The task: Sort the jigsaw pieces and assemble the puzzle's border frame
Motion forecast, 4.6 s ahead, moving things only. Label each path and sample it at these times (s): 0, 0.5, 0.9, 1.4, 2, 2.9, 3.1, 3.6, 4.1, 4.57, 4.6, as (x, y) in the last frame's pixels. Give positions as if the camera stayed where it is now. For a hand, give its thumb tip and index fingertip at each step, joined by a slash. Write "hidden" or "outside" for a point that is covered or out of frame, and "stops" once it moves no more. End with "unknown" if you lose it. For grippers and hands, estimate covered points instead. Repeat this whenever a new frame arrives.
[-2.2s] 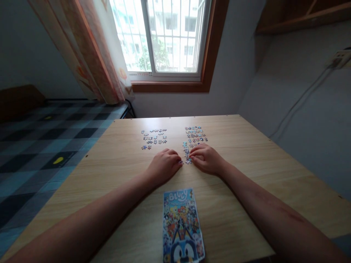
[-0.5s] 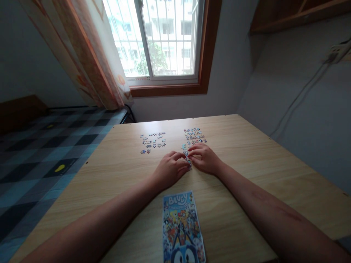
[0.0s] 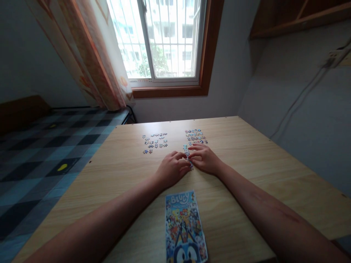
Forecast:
Bluey picture card: (185, 229) (185, 229) (185, 229) (185, 229) (185, 229) (185, 229) (185, 229) (185, 229) (183, 208) stops
left hand: (190, 168)/(191, 167) (191, 169)/(191, 168) (187, 167)/(189, 163) (186, 169)/(194, 168) (186, 168)/(193, 168) (182, 166)/(188, 164) (178, 165)/(180, 170) (186, 187)/(180, 190) (187, 184)/(175, 183) stops
right hand: (191, 159)/(188, 160) (191, 160)/(188, 161) (192, 159)/(188, 157) (190, 165)/(186, 158) (196, 153)/(190, 150) (198, 152)/(193, 152) (198, 151)/(193, 151) (195, 175)/(210, 176) (198, 225)/(212, 211) (203, 228)/(208, 218) (203, 228)/(208, 218)

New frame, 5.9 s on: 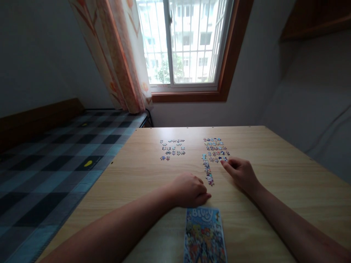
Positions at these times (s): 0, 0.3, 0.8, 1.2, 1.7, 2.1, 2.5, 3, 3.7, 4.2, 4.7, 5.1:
dark purple jigsaw corner piece: (183, 140) (183, 140) (183, 140) (183, 140) (183, 140) (183, 140) hidden hidden hidden hidden (197, 172) (197, 173)
left hand: (208, 197)/(197, 199) (204, 198)/(196, 200) (200, 193)/(194, 196) (200, 188)/(193, 192) (194, 167)/(195, 165) (193, 165)/(191, 155) (192, 151)/(184, 143) (190, 143)/(184, 141) (196, 159)/(194, 162) (195, 173)/(195, 176) (191, 171)/(198, 169) (196, 172)/(196, 172)
right hand: (222, 162)/(233, 173) (221, 162)/(232, 172) (221, 162)/(232, 173) (221, 162)/(232, 172) (220, 162)/(231, 172) (219, 162)/(229, 172) (219, 162)/(229, 172) (219, 161)/(228, 170) (220, 160)/(228, 170) (231, 160)/(242, 173) (224, 166)/(238, 178) (221, 168)/(225, 175)

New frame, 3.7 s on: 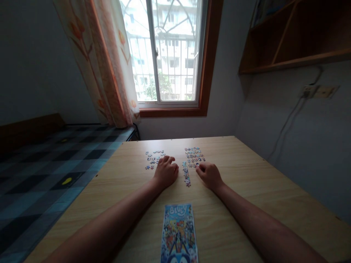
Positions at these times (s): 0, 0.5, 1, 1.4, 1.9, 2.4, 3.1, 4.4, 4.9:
dark purple jigsaw corner piece: hidden hidden (177, 177) (177, 178) (180, 179) (179, 183) (182, 184) (190, 187) (191, 187)
left hand: (178, 167)/(176, 170) (176, 179)/(176, 182) (172, 177)/(178, 175) (177, 178)/(177, 179) (177, 181)/(178, 181) (176, 184)/(177, 184) (178, 185)/(180, 185) (186, 187)/(190, 188) (189, 187)/(192, 188)
right hand: (197, 166)/(203, 174) (203, 164)/(211, 174) (198, 170)/(208, 179) (196, 172)/(199, 178) (195, 179)/(192, 181) (195, 181)/(193, 184) (194, 181)/(193, 186) (196, 183)/(191, 186) (196, 184)/(191, 187)

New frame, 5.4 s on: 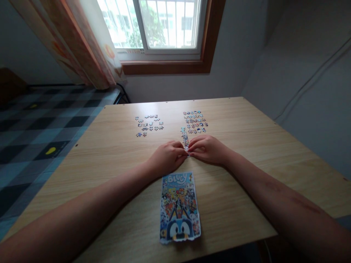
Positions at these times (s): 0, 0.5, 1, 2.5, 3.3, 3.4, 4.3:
left hand: (188, 156)/(189, 158) (181, 155)/(187, 155) (182, 155)/(190, 155) (180, 160)/(174, 162) (177, 156)/(181, 158) (175, 152)/(177, 154) (170, 137)/(164, 127)
right hand: (190, 154)/(188, 155) (194, 144)/(191, 147) (195, 150)/(194, 154) (194, 153)/(190, 155) (195, 146)/(192, 147) (195, 144)/(192, 146) (193, 139)/(189, 133)

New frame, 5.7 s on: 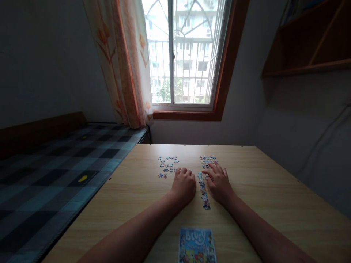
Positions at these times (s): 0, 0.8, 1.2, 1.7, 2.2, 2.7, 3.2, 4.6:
blue jigsaw edge piece: hidden hidden hidden hidden hidden (172, 163) (193, 169) (198, 171)
left hand: (196, 181)/(194, 182) (172, 163)/(170, 164) (171, 165)/(170, 166) (173, 164)/(172, 165) (172, 164)/(172, 164) (172, 165)/(173, 164) (191, 166)/(193, 166) (195, 170)/(197, 171)

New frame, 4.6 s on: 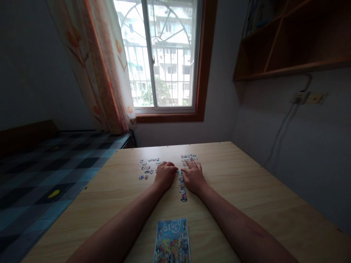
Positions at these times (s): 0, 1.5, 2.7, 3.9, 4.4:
left hand: (176, 170)/(178, 171) (167, 169)/(169, 168) (169, 171)/(174, 169) (172, 173)/(176, 172) (172, 172)/(176, 172)

